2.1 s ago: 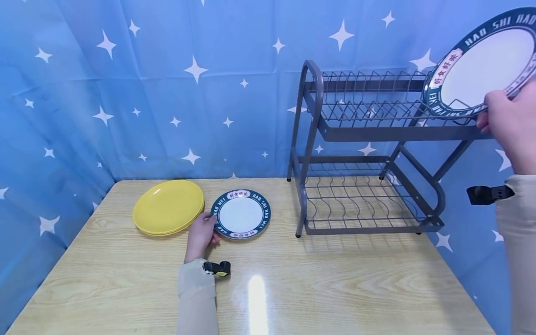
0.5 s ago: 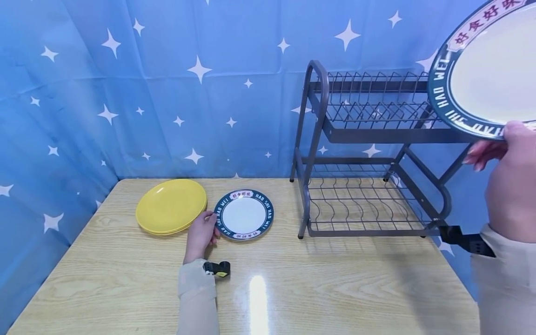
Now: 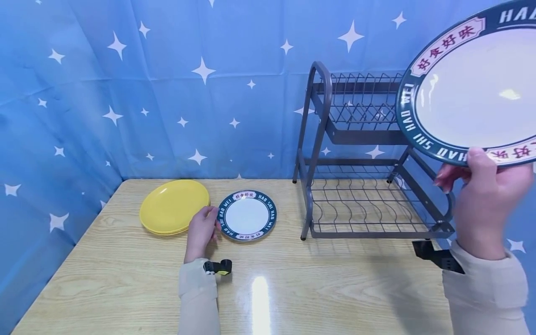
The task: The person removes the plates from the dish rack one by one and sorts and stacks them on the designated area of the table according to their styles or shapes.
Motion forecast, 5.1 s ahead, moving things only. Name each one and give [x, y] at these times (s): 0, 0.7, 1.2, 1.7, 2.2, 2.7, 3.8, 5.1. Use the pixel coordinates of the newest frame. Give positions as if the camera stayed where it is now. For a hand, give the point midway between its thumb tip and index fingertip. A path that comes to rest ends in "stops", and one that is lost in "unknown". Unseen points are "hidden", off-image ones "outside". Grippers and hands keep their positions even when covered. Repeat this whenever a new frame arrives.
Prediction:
white plate with green lettered rim: [481, 87] [431, 138] [392, 153] [368, 160] [338, 171] [318, 179] [289, 189] [269, 189]
left hand: [222, 208] [221, 190] [229, 188] [246, 193] [267, 199] [272, 199] [260, 195] [242, 193]
right hand: [488, 140] [427, 181] [397, 194] [381, 196] [360, 203] [346, 212] [321, 216] [334, 194]

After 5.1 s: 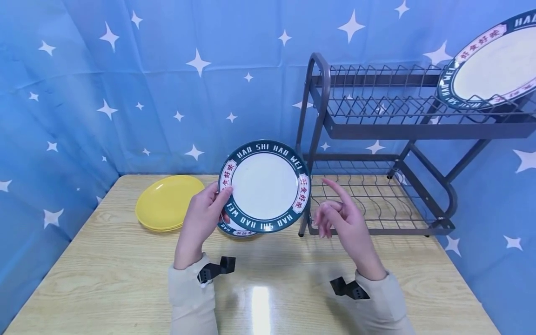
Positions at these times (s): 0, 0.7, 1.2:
white plate with green lettered rim: [265, 186] [251, 190] [246, 195]
right hand: [332, 191] [380, 181] [395, 180]

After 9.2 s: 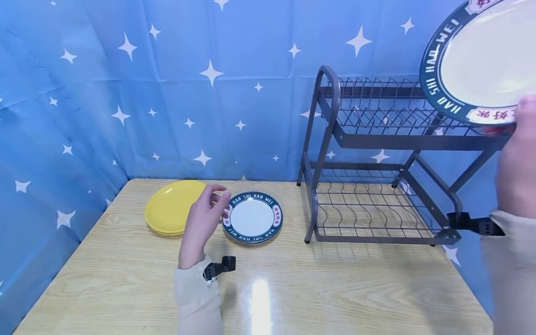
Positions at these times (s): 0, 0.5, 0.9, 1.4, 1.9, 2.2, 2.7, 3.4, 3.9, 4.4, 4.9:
white plate with green lettered rim: hidden [467, 92] [421, 129] [379, 146] [332, 162] [302, 169] [279, 171] [263, 173] [259, 186] [259, 189] [257, 200]
left hand: [234, 190] [237, 188] [237, 188] [257, 186] [269, 187] [263, 193] [245, 188] [232, 180] [232, 181] [233, 185] [231, 195]

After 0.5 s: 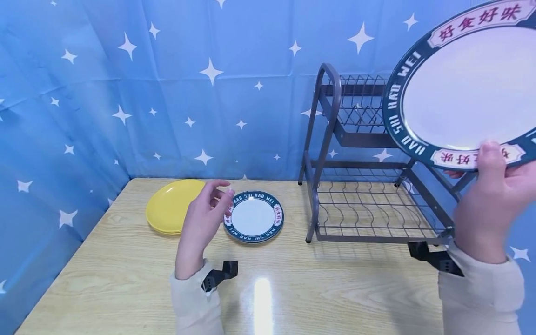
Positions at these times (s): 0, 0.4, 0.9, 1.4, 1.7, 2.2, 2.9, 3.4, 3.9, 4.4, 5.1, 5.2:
white plate with green lettered rim: [471, 89] [423, 128] [380, 145] [332, 161] [302, 168] [279, 171] [262, 173] [259, 185] [260, 189] [258, 199] [257, 208] [257, 208]
left hand: [237, 188] [237, 188] [256, 186] [268, 186] [262, 193] [244, 188] [232, 180] [232, 181] [233, 184] [231, 194] [233, 204] [232, 204]
right hand: [513, 133] [449, 167] [408, 179] [364, 189] [339, 194] [312, 192] [304, 189] [297, 195] [293, 203] [292, 206] [288, 212] [288, 213]

